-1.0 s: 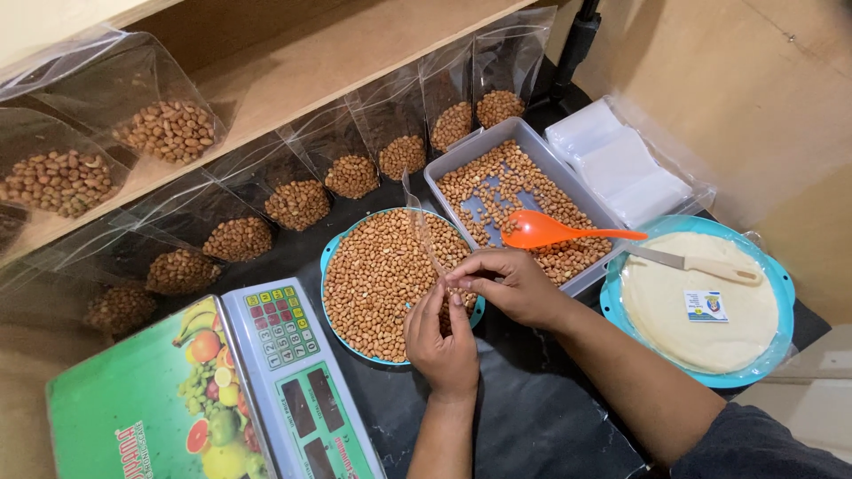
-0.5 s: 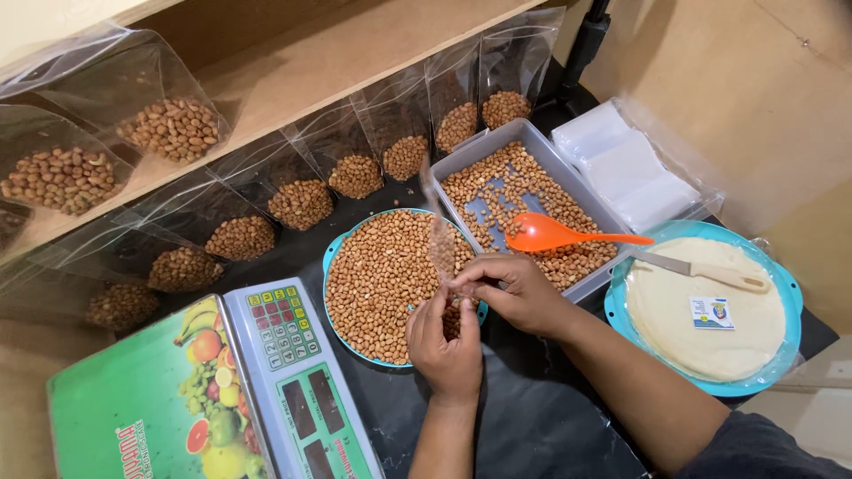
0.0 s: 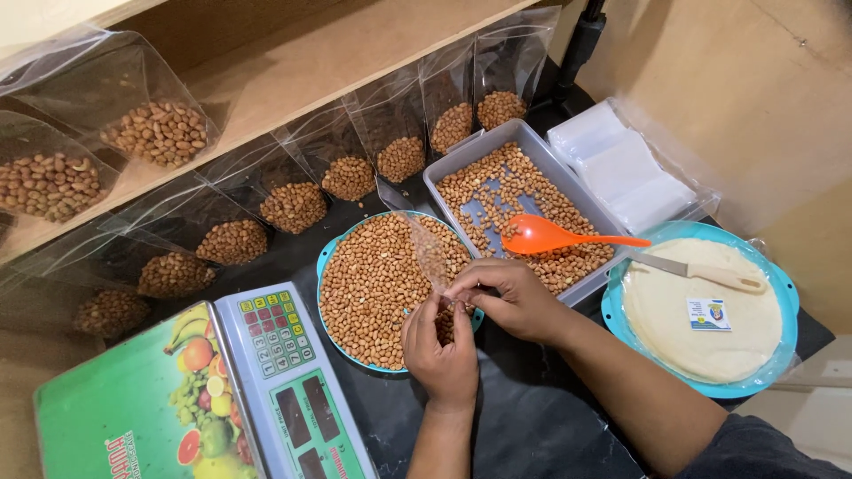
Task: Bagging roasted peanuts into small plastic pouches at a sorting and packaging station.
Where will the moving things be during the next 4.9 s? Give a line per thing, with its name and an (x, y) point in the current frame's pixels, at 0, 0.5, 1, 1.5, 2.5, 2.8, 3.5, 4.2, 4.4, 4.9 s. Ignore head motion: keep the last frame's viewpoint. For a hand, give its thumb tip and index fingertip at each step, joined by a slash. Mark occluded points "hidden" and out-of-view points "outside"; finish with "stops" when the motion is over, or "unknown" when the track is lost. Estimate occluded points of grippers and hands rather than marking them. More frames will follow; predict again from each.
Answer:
empty clear plastic zip pouch: (422, 243) (437, 244) (424, 237) (411, 258) (408, 262) stops
left hand: (461, 305)/(438, 287) (452, 306)/(437, 294) (453, 304)/(439, 298) (445, 305)/(439, 301) (455, 300)/(447, 300) stops
right hand: (466, 298)/(451, 296) (462, 308)/(450, 300) (461, 307)/(449, 298) (453, 318)/(438, 297) (458, 306)/(447, 294) (457, 301)/(447, 291) stops

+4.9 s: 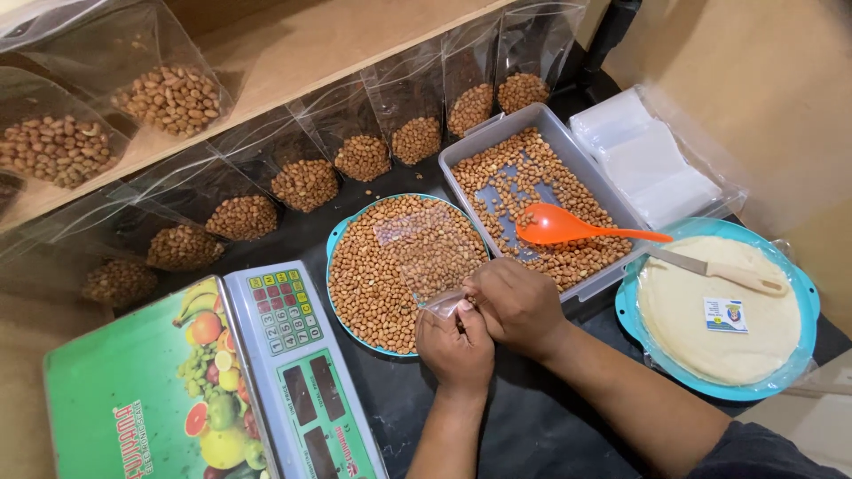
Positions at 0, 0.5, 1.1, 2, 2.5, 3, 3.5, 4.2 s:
empty clear plastic zip pouch: (427, 254) (424, 273) (394, 236) (364, 261) (309, 265) (306, 266) (319, 266) (405, 280)
left hand: (463, 302)/(464, 293) (457, 309)/(457, 306) (447, 257)/(434, 259) (371, 276)/(373, 265) (315, 288)/(326, 275) (314, 291)/(328, 278) (328, 290)/(340, 277) (435, 300)/(430, 295)
right hand: (468, 287)/(475, 281) (466, 307)/(465, 294) (451, 258)/(441, 246) (446, 255)/(427, 227) (379, 210)/(366, 208) (369, 191)/(372, 190) (431, 222)/(431, 212) (457, 318)/(443, 289)

